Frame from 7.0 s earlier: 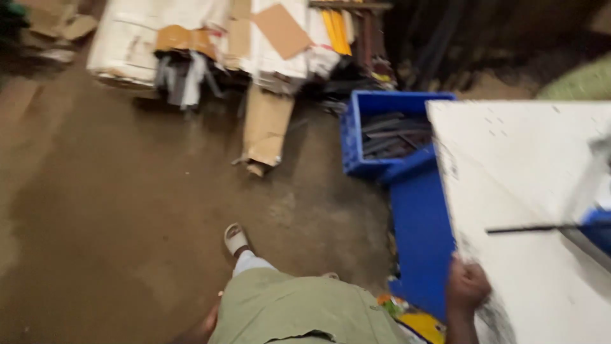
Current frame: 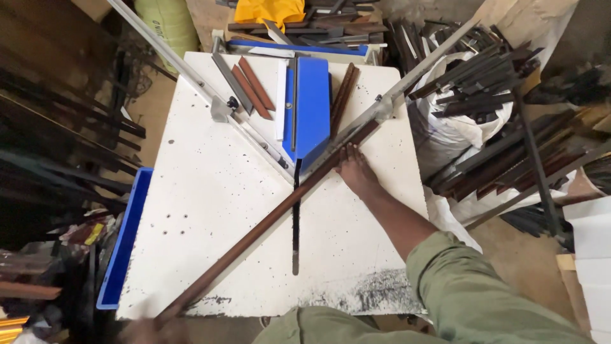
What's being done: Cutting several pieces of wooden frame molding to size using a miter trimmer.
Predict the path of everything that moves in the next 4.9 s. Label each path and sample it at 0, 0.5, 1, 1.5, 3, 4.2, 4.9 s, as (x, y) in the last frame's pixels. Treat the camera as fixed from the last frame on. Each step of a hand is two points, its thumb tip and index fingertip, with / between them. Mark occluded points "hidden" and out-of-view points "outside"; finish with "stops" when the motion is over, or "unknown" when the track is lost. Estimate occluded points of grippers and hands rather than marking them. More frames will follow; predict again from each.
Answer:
brown wooden molding strip: (267, 222) (251, 239) (215, 260) (177, 299) (251, 231) (194, 298) (255, 229)
short brown molding piece: hidden hidden hidden (345, 164) (377, 248) stops
left hand: (213, 311)/(208, 293) (223, 273)/(232, 255) (227, 260)/(236, 246) (231, 262)/(238, 248) (208, 276)/(213, 261) (244, 259)/(246, 258) (221, 266)/(224, 256)
right hand: (334, 167)/(345, 146) (332, 173)/(349, 148) (332, 173)/(357, 162) (333, 173)/(344, 164) (326, 173)/(338, 154) (344, 254)/(343, 233) (335, 166)/(344, 147)

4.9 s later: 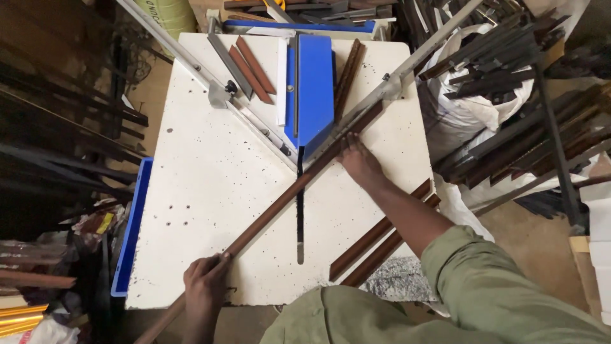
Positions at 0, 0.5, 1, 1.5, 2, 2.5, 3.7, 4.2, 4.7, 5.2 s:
brown wooden molding strip: (258, 226) (233, 247) (172, 298) (194, 297) (253, 237) (245, 233) (214, 286) (258, 222) (239, 232) (179, 290)
short brown molding piece: hidden hidden (348, 154) (378, 233) (384, 232) stops
left hand: (224, 265)/(227, 254) (228, 258)/(230, 248) (229, 256)/(231, 248) (266, 246)/(267, 243) (228, 271)/(228, 261) (232, 255)/(230, 245) (287, 237)/(290, 229) (225, 262)/(224, 253) (229, 249)/(227, 242) (230, 251)/(228, 243)
right hand: (337, 158)/(347, 138) (337, 167)/(356, 145) (340, 168)/(346, 148) (342, 235)/(342, 222) (339, 168)/(345, 147) (346, 152)/(357, 140) (317, 228)/(314, 209) (334, 160)/(340, 138) (365, 164)/(344, 146) (342, 158)/(347, 141)

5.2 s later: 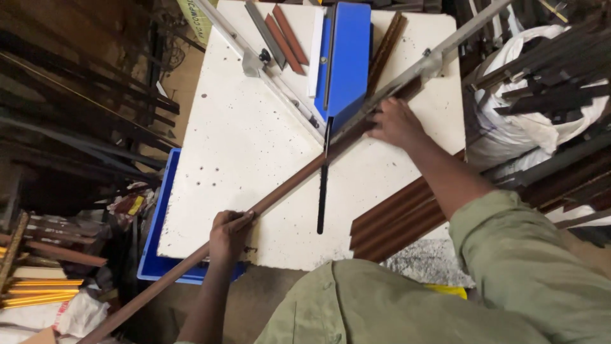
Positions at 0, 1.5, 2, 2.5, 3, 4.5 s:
brown wooden molding strip: (203, 251) (259, 213) (191, 258) (210, 253) (293, 194) (264, 208)
short brown molding piece: (374, 120) (406, 193) stops
short brown molding piece: hidden hidden (377, 115) (402, 182) stops
left hand: (252, 221)/(251, 213) (254, 222)/(257, 210) (256, 216)/(258, 207) (272, 216)/(275, 206) (306, 195)/(307, 185) (265, 217)/(266, 208)
right hand: (368, 138)/(375, 122) (360, 144)/(383, 116) (366, 135)/(378, 116) (383, 190)/(396, 175) (354, 157)/(368, 130) (382, 181)/(394, 163)

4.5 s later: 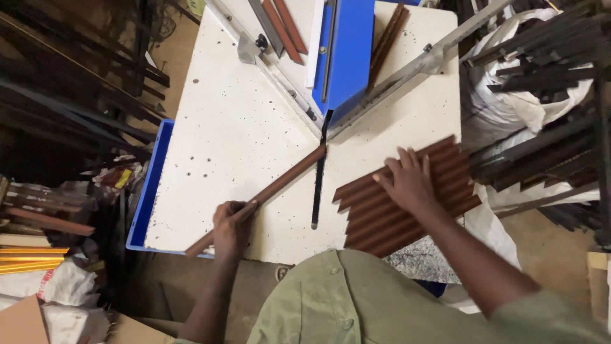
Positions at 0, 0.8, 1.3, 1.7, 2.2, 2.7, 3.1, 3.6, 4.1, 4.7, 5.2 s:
brown wooden molding strip: (256, 202) (357, 121) (362, 113) (370, 108) (389, 147) (297, 126) (295, 114) (290, 98) (243, 139) (221, 123) (221, 123)
short brown molding piece: (394, 169) (388, 167) (388, 167) (388, 167) (388, 167) (388, 167) (388, 167) (388, 167) (391, 175) (294, 124) (290, 99)
left hand: (257, 211)/(258, 202) (248, 201)/(249, 194) (219, 193)/(217, 185) (221, 192)/(220, 184) (229, 206)/(228, 196) (303, 136)/(293, 116) (304, 135)/(286, 98) (305, 118)/(284, 76) (265, 167)/(257, 137) (301, 130)/(290, 110) (302, 125)/(281, 84)
right hand: (375, 175)/(387, 157) (361, 129)/(373, 108) (353, 129)/(377, 102) (362, 131)/(381, 113) (425, 144)/(418, 130) (376, 192)/(374, 171) (435, 215)/(435, 197) (442, 181)/(441, 168) (436, 162)/(433, 150) (387, 185)/(383, 174) (429, 195)/(427, 185)

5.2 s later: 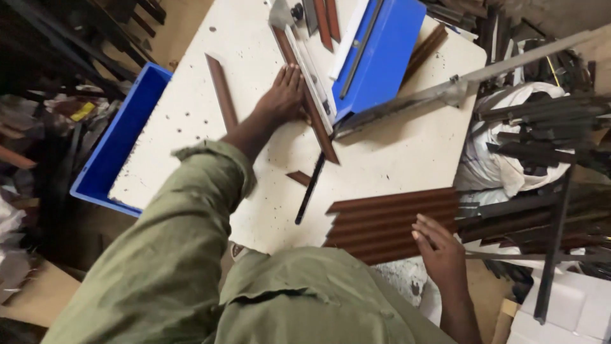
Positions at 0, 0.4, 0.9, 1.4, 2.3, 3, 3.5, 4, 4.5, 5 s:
short brown molding piece: (392, 222) (392, 222) (392, 222) (392, 222) (392, 222) (392, 222) (392, 222) (392, 222) (398, 242) (284, 172)
short brown molding piece: (395, 211) (395, 211) (395, 211) (395, 211) (395, 211) (344, 181) (294, 123) (301, 95) (273, 101) (216, 151)
short brown molding piece: (390, 200) (390, 200) (380, 194) (288, 136) (298, 95) (206, 151) stops
short brown molding piece: (305, 96) (305, 95) (221, 156) (193, 157) stops
left hand: (309, 124)/(299, 75) (312, 116)/(301, 68) (239, 169)/(234, 142) (298, 139)/(291, 114) (308, 126)/(299, 76) (250, 182)/(256, 157) (296, 130)/(295, 107) (310, 119)/(301, 79) (292, 140)/(294, 107) (295, 180)/(290, 150)
right hand: (415, 234)/(416, 224) (404, 211)/(405, 199) (418, 201)/(421, 192) (364, 195)/(363, 182) (420, 230)/(421, 219) (380, 199)/(386, 194) (414, 230)/(418, 215) (441, 244)/(444, 231) (426, 233)/(428, 223) (341, 182)/(340, 170)

